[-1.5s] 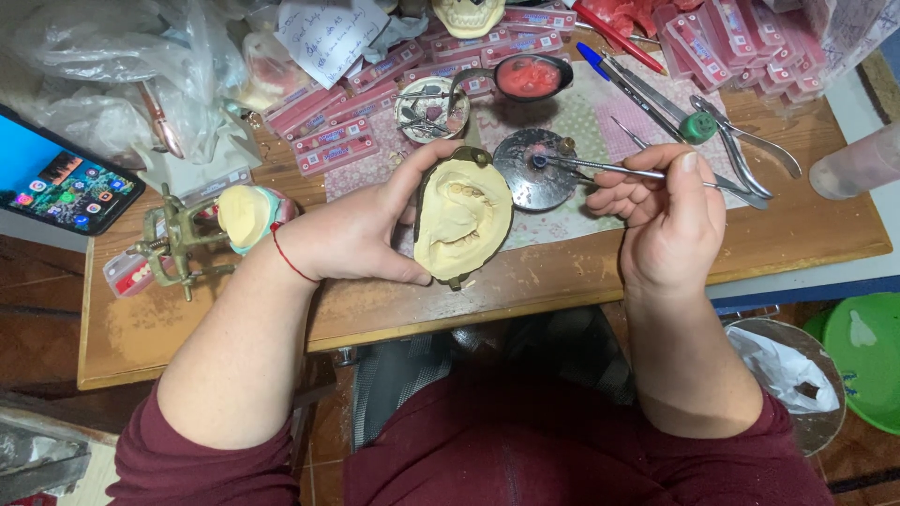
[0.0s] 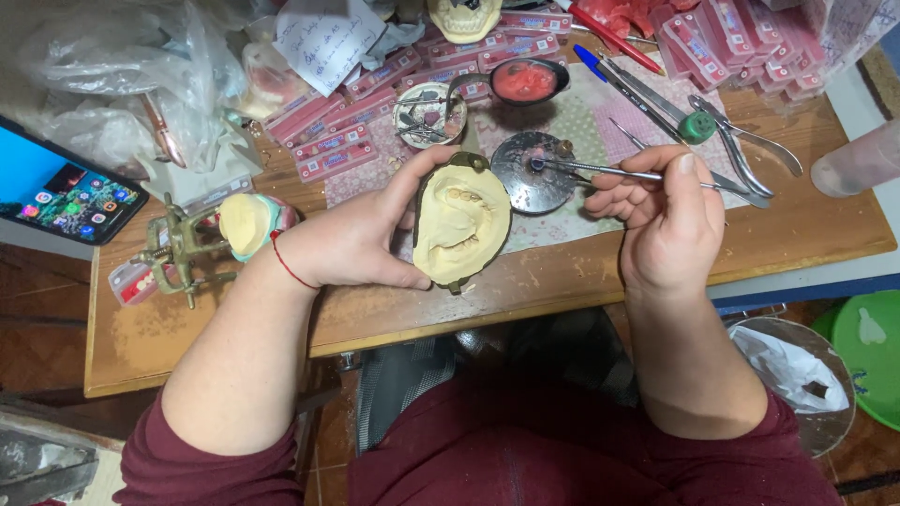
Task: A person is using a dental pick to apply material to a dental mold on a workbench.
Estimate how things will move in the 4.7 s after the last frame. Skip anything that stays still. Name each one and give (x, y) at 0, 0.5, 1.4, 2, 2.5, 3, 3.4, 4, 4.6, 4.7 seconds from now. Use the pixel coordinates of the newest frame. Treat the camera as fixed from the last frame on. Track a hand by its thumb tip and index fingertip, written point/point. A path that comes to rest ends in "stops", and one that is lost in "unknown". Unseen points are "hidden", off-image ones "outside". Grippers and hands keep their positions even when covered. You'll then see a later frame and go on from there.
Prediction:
metal dental pick: (630, 174) (630, 175) (630, 174) (628, 174) (628, 173) (629, 173) (629, 173) (630, 172) (558, 281) (556, 280)
right hand: (694, 157)/(641, 162) (691, 157)/(641, 163) (692, 156)/(639, 163) (692, 156)/(639, 162) (691, 156)/(637, 162) (693, 157)/(641, 162) (693, 157)/(641, 162) (694, 157)/(642, 162) (582, 294)/(560, 274) (583, 292)/(557, 273)

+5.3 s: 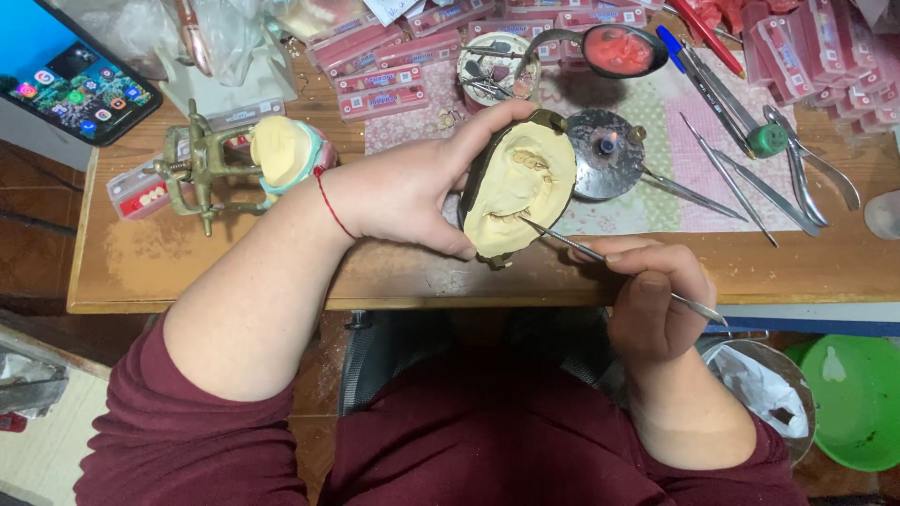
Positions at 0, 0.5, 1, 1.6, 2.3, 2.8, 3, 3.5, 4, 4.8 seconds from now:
metal dental pick: (622, 270) (608, 278) (594, 217) (599, 234) (605, 205) (616, 205) (616, 224) (621, 254) (635, 271) (699, 175)
right hand: (657, 277)/(618, 265) (609, 257)/(592, 269) (559, 193)/(571, 224) (580, 226)/(554, 233) (581, 197)/(565, 202) (598, 182)/(579, 204) (592, 200)/(572, 210) (626, 259)/(581, 241) (646, 276)/(595, 261) (750, 169)/(709, 166)

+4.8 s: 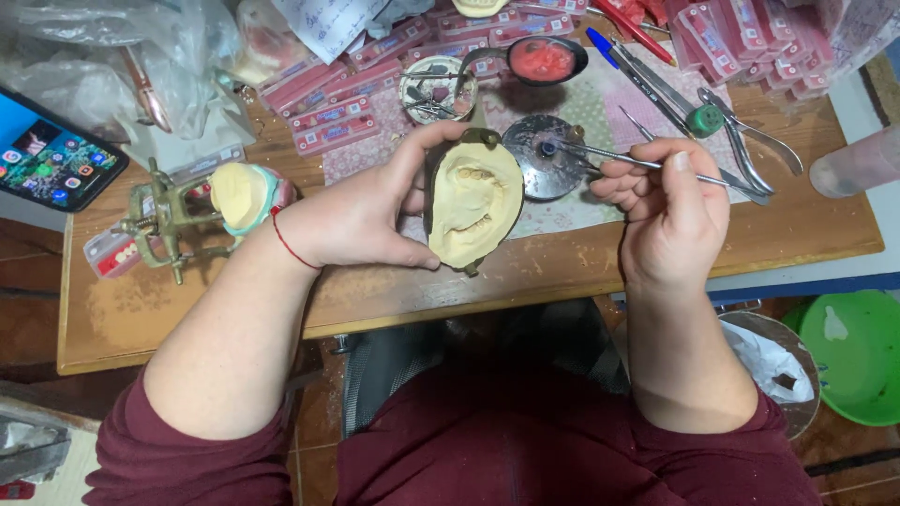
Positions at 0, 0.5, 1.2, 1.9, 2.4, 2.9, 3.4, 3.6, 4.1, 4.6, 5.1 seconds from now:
left hand: (432, 263)/(462, 128) (431, 261)/(458, 102) (431, 262)/(454, 118) (432, 256)/(457, 110) stops

